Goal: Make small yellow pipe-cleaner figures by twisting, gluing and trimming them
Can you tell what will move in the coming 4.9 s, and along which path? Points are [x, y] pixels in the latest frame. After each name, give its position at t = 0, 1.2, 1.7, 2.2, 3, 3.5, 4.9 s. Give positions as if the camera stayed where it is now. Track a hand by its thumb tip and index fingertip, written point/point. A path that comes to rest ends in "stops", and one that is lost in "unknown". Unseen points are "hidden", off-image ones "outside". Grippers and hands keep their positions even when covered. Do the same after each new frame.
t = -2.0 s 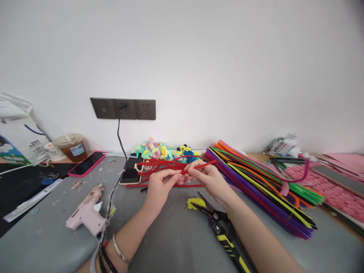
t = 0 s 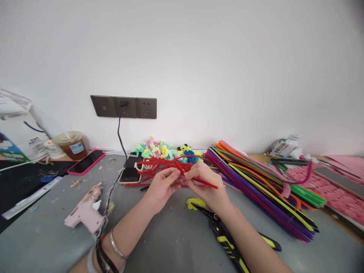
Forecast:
red pipe cleaner: [185, 175] [187, 176] [189, 181] [187, 177] [187, 171] [183, 171] [183, 184]
left hand: [183, 171]/[182, 175] [187, 178]/[179, 178] [194, 189]/[185, 189] [193, 183]/[188, 181] [188, 179]/[185, 173] [178, 168]/[178, 167] [191, 192]/[185, 178]
right hand: [190, 176]/[189, 182] [189, 176]/[189, 173] [191, 178]/[189, 177] [188, 173]/[192, 173] [192, 166]/[193, 171] [188, 177]/[193, 178] [189, 190]/[190, 189]

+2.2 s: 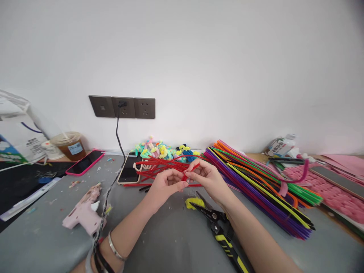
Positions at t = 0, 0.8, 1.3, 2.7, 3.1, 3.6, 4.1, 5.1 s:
red pipe cleaner: [185, 177] [185, 171] [181, 170] [181, 183] [184, 200] [185, 176] [182, 174] [181, 173]
left hand: [191, 183]/[186, 180] [186, 179]/[183, 173] [176, 167]/[176, 167] [189, 191]/[183, 178] [191, 216]/[180, 192] [185, 177]/[183, 181] [181, 176]/[183, 178] [179, 175]/[180, 175]
right hand: [186, 172]/[190, 173] [190, 166]/[191, 171] [186, 177]/[190, 178] [187, 189]/[188, 189] [189, 213]/[181, 195] [187, 177]/[187, 176] [183, 174]/[184, 174] [182, 175]/[182, 173]

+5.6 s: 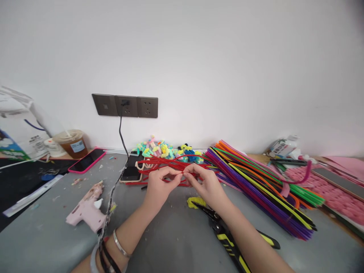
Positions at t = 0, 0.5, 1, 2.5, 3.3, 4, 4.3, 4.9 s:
red pipe cleaner: [183, 173] [184, 172] [185, 174] [181, 176] [180, 182] [180, 187] stops
red pipe cleaner: hidden hidden hidden [209, 151] [213, 153] [211, 150] [195, 158] [184, 171]
left hand: [180, 176]/[181, 178] [183, 174]/[181, 177] [183, 174]/[182, 177] [187, 178]/[185, 178] [189, 182]/[188, 182] [181, 181]/[177, 175] [180, 174]/[181, 163] [182, 171]/[182, 168]
right hand: [186, 173]/[185, 178] [187, 174]/[185, 178] [187, 174]/[186, 179] [208, 154]/[209, 159] [211, 154]/[210, 158] [219, 151]/[219, 155] [200, 159]/[197, 161] [191, 169]/[189, 173]

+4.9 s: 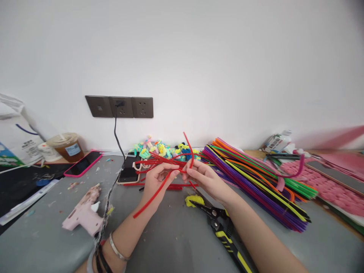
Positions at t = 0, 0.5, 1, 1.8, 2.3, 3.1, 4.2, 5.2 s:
red pipe cleaner: [181, 171] [188, 170] [186, 164] [185, 162] [188, 156] hidden hidden hidden
yellow pipe-cleaner figure: [194, 201] [194, 201] [194, 201] [194, 201] [194, 201] [196, 200] [190, 176] [186, 170]
black and yellow cutters: [217, 220] [217, 220] [217, 220] [217, 220] [217, 220] [221, 221] [222, 211] [224, 201]
left hand: [178, 171]/[179, 168] [183, 179]/[187, 177] [177, 169]/[178, 166] [172, 163]/[172, 162] [194, 201]/[191, 189] [187, 203]/[189, 200] [183, 183]/[182, 183] [185, 173]/[179, 174]
right hand: [187, 169]/[186, 173] [193, 161]/[195, 166] [198, 160]/[200, 163] [199, 156]/[197, 158] [203, 172]/[210, 187] [227, 245]/[230, 244] [217, 231]/[225, 235] [258, 182]/[255, 182]

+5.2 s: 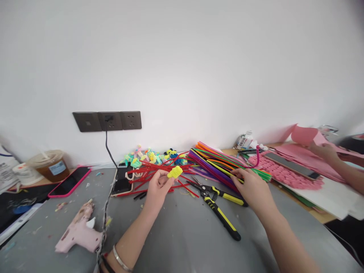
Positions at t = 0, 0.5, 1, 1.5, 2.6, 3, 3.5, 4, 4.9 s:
yellow pipe-cleaner figure: [175, 173] [172, 172] [170, 171] [171, 171] [174, 172] [174, 173] [176, 175] [176, 174] [181, 180]
yellow pipe cleaner: [230, 174] [243, 159] [215, 163] [207, 155] [210, 163] [206, 172] [205, 174] [221, 162] [209, 178]
left hand: [175, 176]/[170, 178] [172, 173]/[169, 179] [170, 172]/[168, 177] [171, 172]/[168, 178] [173, 174]/[168, 176] [173, 175]/[170, 177] [175, 175]/[171, 180] [175, 175]/[171, 177] [183, 183]/[177, 180]
right hand: [233, 176]/[231, 176] [234, 160]/[239, 170] [210, 157]/[213, 152] [197, 163]/[195, 166] [208, 159]/[216, 164] [196, 167]/[204, 167] [202, 171]/[203, 172] [201, 153]/[203, 160] [189, 162]/[183, 164]

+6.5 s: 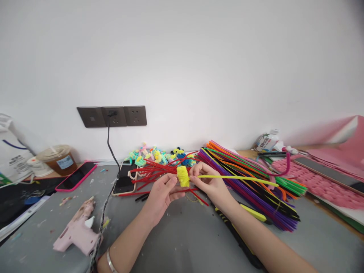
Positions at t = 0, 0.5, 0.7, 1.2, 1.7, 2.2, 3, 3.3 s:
yellow pipe-cleaner figure: [183, 177] [185, 178] [182, 182] [185, 179] [188, 176] [189, 175] [189, 179] [199, 161]
yellow pipe cleaner: [232, 177] [230, 171] [221, 167] [212, 163] [214, 162] [214, 162] [212, 163] [231, 160]
left hand: [180, 177]/[181, 181] [181, 178]/[186, 177] [180, 178]/[187, 180] [173, 173]/[178, 177] [178, 178]/[176, 184] [175, 174]/[172, 186] [165, 169]/[165, 182] [156, 165]/[156, 180]
right hand: [189, 176]/[197, 178] [188, 176]/[184, 169] [185, 180]/[178, 170] [188, 178]/[184, 174] [192, 174]/[189, 170] [193, 173]/[190, 169] [192, 177]/[188, 174] [203, 161]/[203, 161]

